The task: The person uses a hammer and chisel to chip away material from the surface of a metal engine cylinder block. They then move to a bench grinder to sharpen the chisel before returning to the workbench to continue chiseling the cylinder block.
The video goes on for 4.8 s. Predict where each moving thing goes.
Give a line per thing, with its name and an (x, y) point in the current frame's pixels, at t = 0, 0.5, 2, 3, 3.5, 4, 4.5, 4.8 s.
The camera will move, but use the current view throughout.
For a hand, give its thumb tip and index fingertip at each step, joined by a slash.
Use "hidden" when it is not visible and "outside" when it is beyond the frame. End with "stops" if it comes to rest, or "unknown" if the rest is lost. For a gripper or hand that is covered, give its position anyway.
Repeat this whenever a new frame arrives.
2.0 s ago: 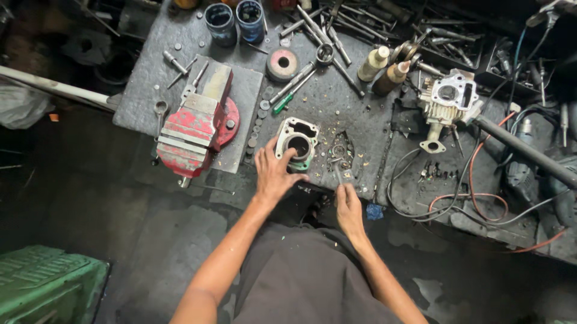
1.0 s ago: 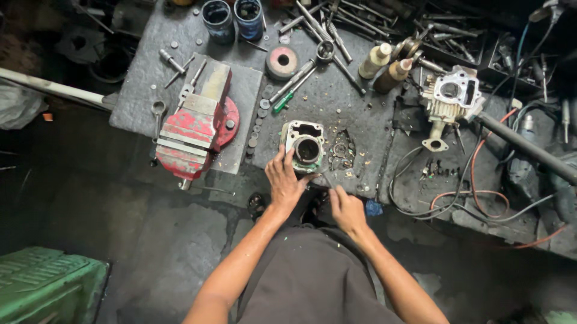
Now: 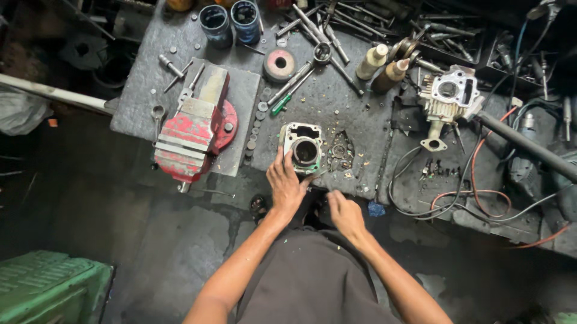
round-headed metal hammer tool: (324, 189) (325, 187) (332, 185) (334, 185) (333, 181) (335, 187) (335, 182) (410, 208)
right hand: (339, 192)/(338, 194) (330, 198)/(334, 200) (339, 193)/(342, 196) (337, 195)/(340, 201) (336, 196)/(339, 201) (338, 200)/(340, 203) (338, 192)/(343, 199) (380, 200)/(369, 201)

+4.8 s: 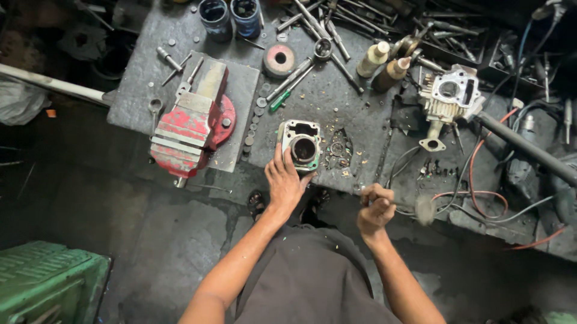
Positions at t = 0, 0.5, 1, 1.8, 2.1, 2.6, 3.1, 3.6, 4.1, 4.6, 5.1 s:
round-headed metal hammer tool: (408, 206) (411, 196) (394, 185) (333, 185) (414, 215) (395, 186) (353, 180) (407, 193) (392, 188) (391, 179) (381, 175)
right hand: (378, 199)/(367, 199) (379, 190)/(367, 197) (370, 190)/(362, 188) (336, 201)/(339, 205) (378, 211)/(368, 208) (376, 201)/(363, 201) (353, 193)/(347, 200) (389, 194)/(378, 187) (381, 193)/(369, 183) (383, 179)/(369, 172) (371, 182)/(364, 175)

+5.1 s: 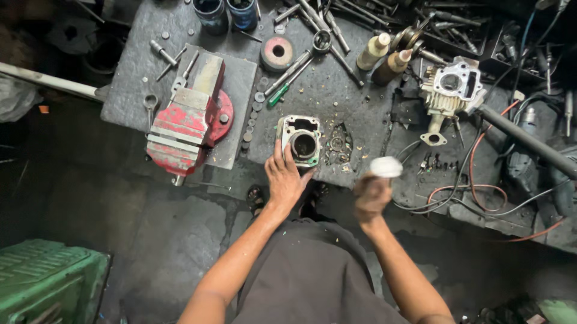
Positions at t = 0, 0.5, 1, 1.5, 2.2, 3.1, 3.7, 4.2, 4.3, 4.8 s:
round-headed metal hammer tool: (381, 173) (350, 172) (329, 171) (330, 174) (378, 171) (365, 167) (396, 191) (392, 186) (341, 178) (369, 177)
right hand: (371, 179)/(364, 172) (346, 182)/(344, 180) (334, 180)/(336, 179) (340, 181)/(343, 181) (371, 183)/(364, 187) (364, 181)/(362, 183) (375, 192)/(371, 185) (361, 187)/(362, 191) (339, 186)/(344, 190) (356, 183)/(357, 187)

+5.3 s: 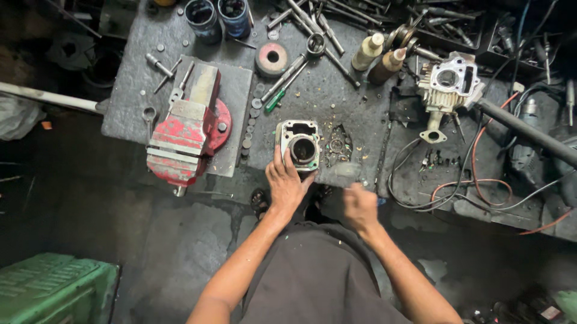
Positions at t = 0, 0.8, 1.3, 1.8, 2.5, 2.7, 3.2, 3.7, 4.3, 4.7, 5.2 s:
round-headed metal hammer tool: (348, 178) (355, 174) (353, 172) (351, 177) (367, 176) (333, 179) (334, 175) (330, 177) (361, 171) (345, 165) (354, 162)
right hand: (345, 188)/(349, 194) (357, 185)/(357, 194) (353, 186)/(355, 196) (353, 189)/(352, 194) (354, 185)/(350, 187) (337, 191)/(340, 195) (338, 186)/(341, 188) (336, 187)/(340, 192) (362, 183)/(358, 184) (350, 179)/(349, 191) (356, 178)/(354, 188)

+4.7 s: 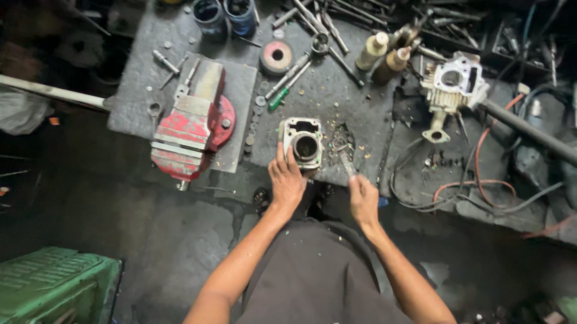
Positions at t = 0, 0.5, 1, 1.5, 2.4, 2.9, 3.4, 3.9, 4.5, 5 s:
round-headed metal hammer tool: (347, 165) (357, 162) (369, 163) (380, 163) (369, 166) (394, 165) (390, 171) (365, 170) (347, 169) (358, 162)
right hand: (352, 179)/(352, 191) (358, 178)/(356, 188) (366, 175)/(364, 183) (371, 176)/(364, 185) (364, 181)/(360, 185) (377, 175)/(372, 179) (373, 172)/(368, 176) (355, 174)/(354, 176) (349, 177)/(352, 183) (356, 176)/(358, 180)

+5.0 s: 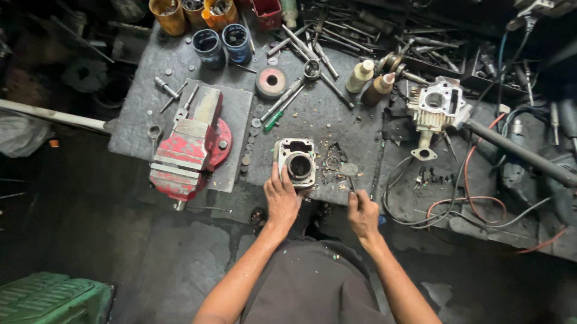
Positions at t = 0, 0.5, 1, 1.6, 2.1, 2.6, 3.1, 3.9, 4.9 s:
round-headed metal hammer tool: (351, 181) (347, 181) (334, 176) (342, 168) (327, 96) hidden hidden hidden hidden
left hand: (309, 191)/(281, 167) (309, 188)/(281, 166) (310, 184)/(280, 163) (312, 185)/(283, 164) (312, 181)/(282, 160) (289, 164)/(280, 151) (299, 49)/(292, 39) outside (287, 148)/(297, 135)
right hand: (350, 194)/(351, 198) (341, 193)/(343, 195) (341, 185)/(346, 187) (345, 183)/(344, 188) (360, 137)/(362, 132) (333, 182)/(331, 175) (353, 169)/(350, 166) (404, 197)/(400, 194) (337, 174)/(325, 172)

